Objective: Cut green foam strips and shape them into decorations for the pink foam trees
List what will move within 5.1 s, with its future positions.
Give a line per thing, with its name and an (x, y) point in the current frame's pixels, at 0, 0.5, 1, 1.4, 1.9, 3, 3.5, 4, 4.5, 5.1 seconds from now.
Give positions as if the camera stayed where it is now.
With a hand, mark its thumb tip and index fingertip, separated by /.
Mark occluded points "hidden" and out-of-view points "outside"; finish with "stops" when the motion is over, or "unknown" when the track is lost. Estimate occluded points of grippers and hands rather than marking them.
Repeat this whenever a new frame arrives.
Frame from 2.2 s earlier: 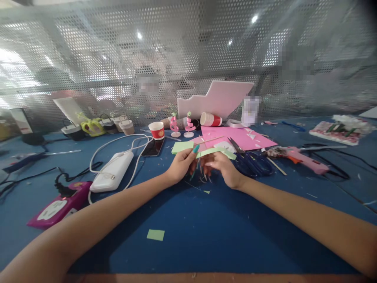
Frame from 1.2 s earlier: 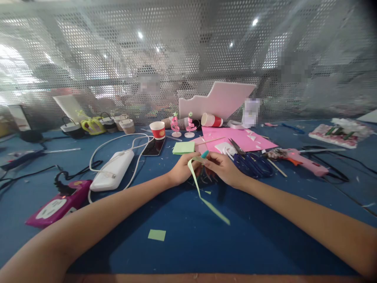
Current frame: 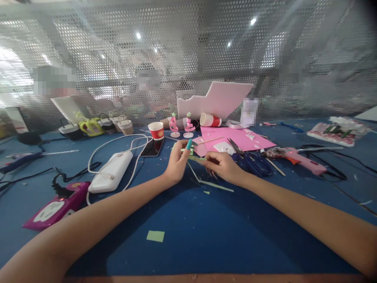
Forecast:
long light green foam strip: (198, 179) (188, 187) (180, 190) (179, 185) (178, 184) (182, 185) (182, 187) (182, 189) (189, 184) (187, 186)
left hand: (191, 148)/(193, 147) (199, 153)/(199, 160) (205, 164)/(202, 165) (204, 159)/(200, 163) (202, 157)/(199, 161) (201, 153)/(197, 159) (205, 158)/(199, 163) (208, 164)/(203, 165) (203, 157)/(192, 161) (203, 158)/(195, 162)
right hand: (200, 162)/(208, 168) (201, 164)/(210, 168) (204, 165)/(211, 168) (206, 157)/(212, 164) (206, 156)/(212, 164) (204, 162)/(210, 165) (202, 167)/(207, 168) (204, 166)/(216, 169) (199, 166)/(207, 169) (201, 165)/(204, 168)

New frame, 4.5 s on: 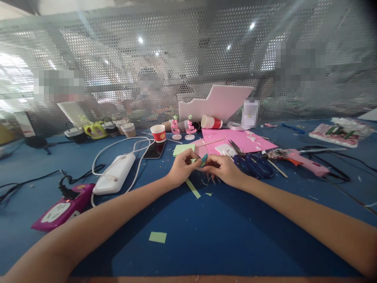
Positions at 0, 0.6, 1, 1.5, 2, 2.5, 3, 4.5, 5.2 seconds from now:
long light green foam strip: (191, 186) (189, 187) (185, 188) (185, 184) (183, 184) (182, 183) (178, 187) (182, 187) (199, 160)
left hand: (205, 159)/(194, 163) (205, 160)/(196, 164) (206, 161)/(196, 164) (206, 160)/(198, 162) (205, 161)/(200, 153) (204, 160)/(201, 158) (205, 158)/(200, 155) (205, 160)/(202, 165) (201, 162)/(199, 162)
right hand: (201, 168)/(208, 170) (203, 167)/(205, 170) (201, 170)/(208, 167) (204, 167)/(209, 168) (205, 165)/(209, 167) (215, 151)/(214, 166) (203, 159)/(209, 166) (205, 158)/(208, 164) (199, 162)/(206, 166)

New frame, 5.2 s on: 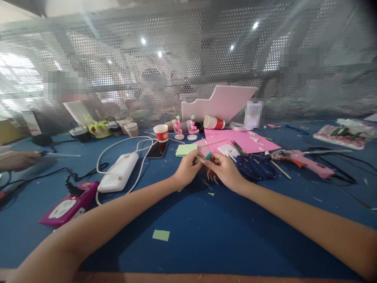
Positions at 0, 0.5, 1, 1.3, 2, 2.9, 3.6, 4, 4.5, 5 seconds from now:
long light green foam strip: (202, 160) (205, 159) (206, 161) (206, 158) (210, 160) (211, 162) (211, 161) (206, 157) (208, 159) (195, 182)
right hand: (202, 161)/(209, 166) (205, 160)/(211, 165) (206, 159)/(209, 165) (209, 156)/(210, 164) (212, 152)/(209, 164) (207, 154)/(212, 170) (210, 150)/(210, 163) (209, 173)/(204, 155) (210, 163)/(206, 158) (211, 161)/(207, 162)

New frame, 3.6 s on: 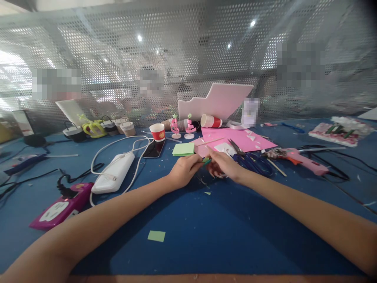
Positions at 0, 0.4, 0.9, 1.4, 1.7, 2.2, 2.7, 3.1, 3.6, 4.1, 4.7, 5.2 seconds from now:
long light green foam strip: (207, 160) (202, 156) (204, 158) (191, 182) (187, 177) (216, 174) (224, 183) (231, 187) (231, 184) (229, 182) (227, 184) (224, 175)
left hand: (202, 163)/(200, 167) (203, 160)/(197, 165) (204, 161)/(204, 160) (204, 157)/(202, 161) (199, 154)/(198, 160) (197, 154)/(194, 162) (199, 154)/(198, 162) (203, 164)/(211, 155) (202, 161)/(209, 156) (195, 153)/(203, 151) (199, 154)/(194, 165) (198, 153)/(193, 163)
right hand: (206, 150)/(206, 162) (205, 173)/(200, 154) (206, 162)/(202, 157) (207, 160)/(203, 161) (206, 160)/(198, 153) (207, 161)/(202, 160) (199, 162)/(207, 166) (201, 163)/(207, 170) (208, 155)/(206, 165) (203, 154)/(207, 163) (202, 154)/(206, 165) (210, 149)/(208, 164)

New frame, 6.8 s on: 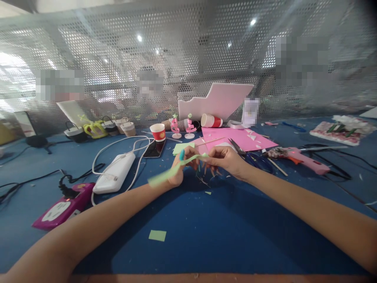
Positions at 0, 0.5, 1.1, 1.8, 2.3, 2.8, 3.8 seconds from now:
long light green foam strip: (178, 165) (185, 168) (190, 186) (191, 186) (195, 163) (197, 164) (205, 160)
left hand: (185, 155)/(199, 159) (188, 146)/(199, 157) (203, 156)/(197, 168) (202, 157)/(199, 166) (196, 153)/(208, 149) (202, 156)/(199, 148) (207, 167)/(207, 151)
right hand: (203, 160)/(209, 163) (202, 163)/(209, 166) (202, 169)/(207, 167) (200, 170)/(204, 170) (207, 158)/(216, 164) (206, 156)/(205, 158) (205, 154)/(210, 163)

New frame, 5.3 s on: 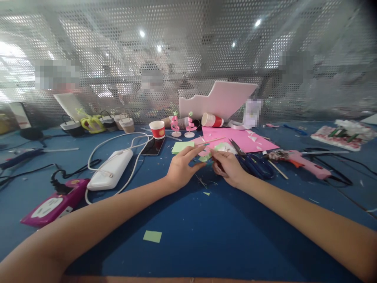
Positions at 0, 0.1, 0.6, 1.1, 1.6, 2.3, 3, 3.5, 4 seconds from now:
long light green foam strip: (206, 155) (207, 155) (212, 150) (214, 149) (228, 144) (219, 148) (224, 150) (228, 147) (221, 152)
left hand: (205, 164)/(207, 148) (206, 165)/(207, 149) (199, 157)/(200, 148) (201, 157)/(197, 146) (207, 161)/(198, 155) (209, 164)/(201, 160) (208, 167)/(205, 167) (207, 157)/(201, 167) (201, 155)/(196, 168)
right hand: (210, 149)/(216, 163) (209, 150)/(215, 163) (214, 145)/(219, 159) (217, 144)/(217, 155) (218, 145)/(216, 157) (208, 153)/(213, 157) (207, 155)/(211, 162) (207, 155)/(209, 162) (209, 151)/(208, 164)

